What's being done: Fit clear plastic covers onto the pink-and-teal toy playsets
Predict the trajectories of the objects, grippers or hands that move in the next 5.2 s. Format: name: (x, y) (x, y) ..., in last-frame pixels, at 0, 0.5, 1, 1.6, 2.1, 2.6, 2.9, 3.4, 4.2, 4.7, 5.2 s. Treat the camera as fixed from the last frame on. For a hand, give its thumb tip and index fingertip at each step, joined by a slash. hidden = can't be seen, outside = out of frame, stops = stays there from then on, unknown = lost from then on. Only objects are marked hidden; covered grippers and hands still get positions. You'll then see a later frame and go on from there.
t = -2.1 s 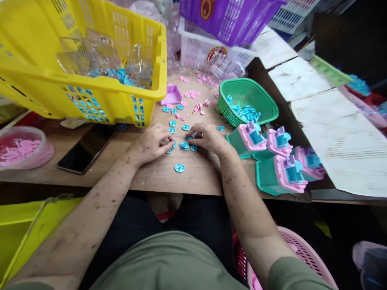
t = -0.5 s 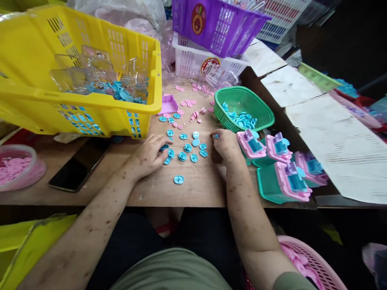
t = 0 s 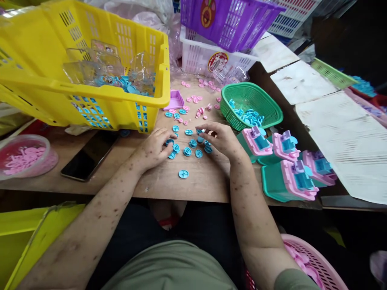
bunch of small blue discs: (196, 147) (196, 147) (196, 147) (196, 147) (196, 147) (187, 148) (184, 148) (182, 143) (251, 101) (247, 110) (247, 110)
right hand: (198, 135)/(194, 130) (191, 130)/(185, 127) (191, 132)/(184, 129) (191, 134)/(186, 130) (219, 116)/(211, 111) (172, 161)/(178, 123) (174, 155)/(178, 134) (177, 151)/(177, 139) (233, 101)/(243, 98) (201, 133)/(199, 128) (179, 147)/(176, 137)

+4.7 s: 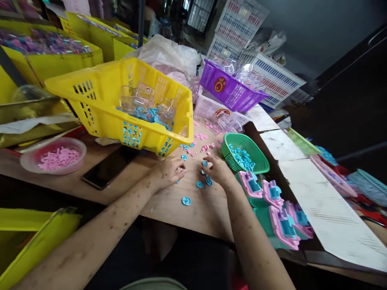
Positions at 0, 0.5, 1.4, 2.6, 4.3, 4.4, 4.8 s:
pink-and-teal toy playset: (249, 186) (249, 186) (249, 186) (249, 186) (209, 191) (209, 191) (205, 191)
left hand: (186, 171)/(184, 172) (182, 172)/(188, 169) (183, 170)/(183, 170) (185, 170)/(188, 168) (201, 207)/(200, 172) (202, 209)/(201, 172) (210, 215)/(200, 173)
right hand: (205, 167)/(204, 162) (186, 175)/(185, 165) (190, 179)/(191, 178) (233, 161)/(231, 156) unknown

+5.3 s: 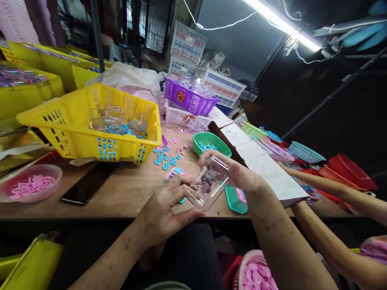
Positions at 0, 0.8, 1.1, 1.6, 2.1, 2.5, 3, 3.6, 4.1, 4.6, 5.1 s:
pink-and-teal toy playset: (176, 179) (182, 180) (180, 182) (180, 183) (182, 184) (182, 184) (184, 184) stops
clear plastic cover: (209, 183) (191, 168) (189, 174) (190, 175) (190, 176) stops
left hand: (202, 209)/(201, 198) (190, 196)/(172, 169) (185, 202)/(175, 171) (184, 200)/(175, 173) stops
right hand: (232, 166)/(203, 166) (180, 174)/(175, 163) (174, 180)/(167, 166) (174, 182)/(167, 166) (176, 181)/(167, 167) (176, 180)/(167, 168) (177, 180)/(168, 168) (174, 170)/(168, 165) (172, 172)/(164, 166) (172, 175)/(164, 167) (176, 175)/(168, 167)

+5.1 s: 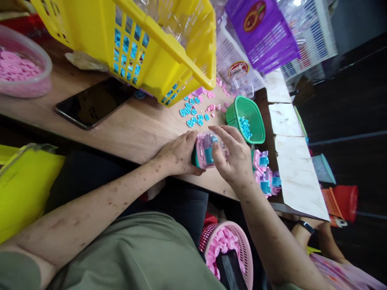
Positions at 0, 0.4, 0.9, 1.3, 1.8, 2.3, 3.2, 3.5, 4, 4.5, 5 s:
pink-and-teal toy playset: (205, 151) (201, 151) (155, 121) (155, 117) stops
pink-and-teal toy playset: hidden (264, 188) (255, 184) (239, 178) (222, 169) (207, 162) (209, 155) stops
clear plastic cover: (216, 148) (206, 150) (158, 109) (159, 104) stops
clear plastic cover: hidden hidden hidden hidden (249, 67) (257, 79) (234, 169) (229, 160) (238, 152) (225, 150) (221, 151)
left hand: (200, 169)/(201, 139) (193, 168)/(200, 130) (162, 133)/(153, 109) (205, 196)/(216, 152) unknown
right hand: (213, 144)/(207, 128) (221, 137)/(211, 127) (257, 165)/(268, 157) (241, 182)/(255, 165) (245, 61)/(243, 73) (263, 74)/(260, 69) (239, 156)/(228, 138) (240, 145)/(226, 143) (255, 149)/(246, 130) (219, 146)/(219, 127) (213, 146)/(210, 126)

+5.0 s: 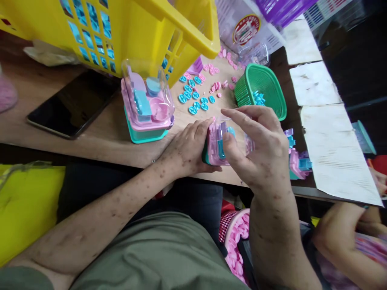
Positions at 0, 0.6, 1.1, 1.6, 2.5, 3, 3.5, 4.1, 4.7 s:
pink-and-teal toy playset: (218, 144) (218, 145) (218, 144) (223, 144) (226, 144) (224, 145) (226, 144) (225, 145) (222, 145)
clear plastic cover: (236, 142) (236, 141) (234, 141) (232, 138) (230, 138) (226, 138) (237, 139) (228, 141) (225, 139)
right hand: (224, 137)/(218, 111) (226, 135)/(218, 113) (223, 135)/(217, 115) (222, 130)/(218, 117) (217, 138)/(219, 118) (220, 132)/(214, 116) (238, 130)/(228, 111) (228, 125)/(211, 117) (219, 130)/(206, 116)

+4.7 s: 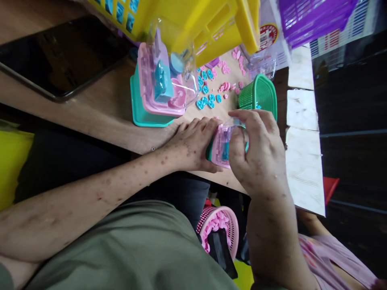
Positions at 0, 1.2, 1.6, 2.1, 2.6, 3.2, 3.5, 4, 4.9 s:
pink-and-teal toy playset: (160, 87) (145, 79) (138, 70) stops
pink-and-teal toy playset: (222, 145) (186, 108) stops
pink-and-teal toy playset: hidden outside outside outside (282, 155) (251, 154) (242, 152) (242, 157) (253, 156)
clear plastic cover: (171, 66) (153, 57) (143, 46) stops
clear plastic cover: (236, 141) (196, 95) (197, 91) stops
clear plastic cover: hidden hidden hidden hidden hidden hidden hidden (288, 38) (384, 128)
small purple tray: hidden (223, 46) (223, 46) (223, 46) (223, 46) (223, 46) (237, 55) (259, 68) (284, 9)
left hand: (215, 167)/(223, 126) (161, 113)/(195, 69) (221, 181)/(242, 176) (221, 153)/(232, 123) (232, 169)/(252, 128) (223, 176)/(231, 134) (218, 154)/(225, 138) (221, 176)/(232, 138) (221, 168)/(236, 137)
right hand: (232, 130)/(223, 114) (224, 66)/(210, 70) (241, 176)/(236, 164) (239, 155)/(250, 142) (260, 156)/(260, 148) (249, 54)/(240, 57) unknown

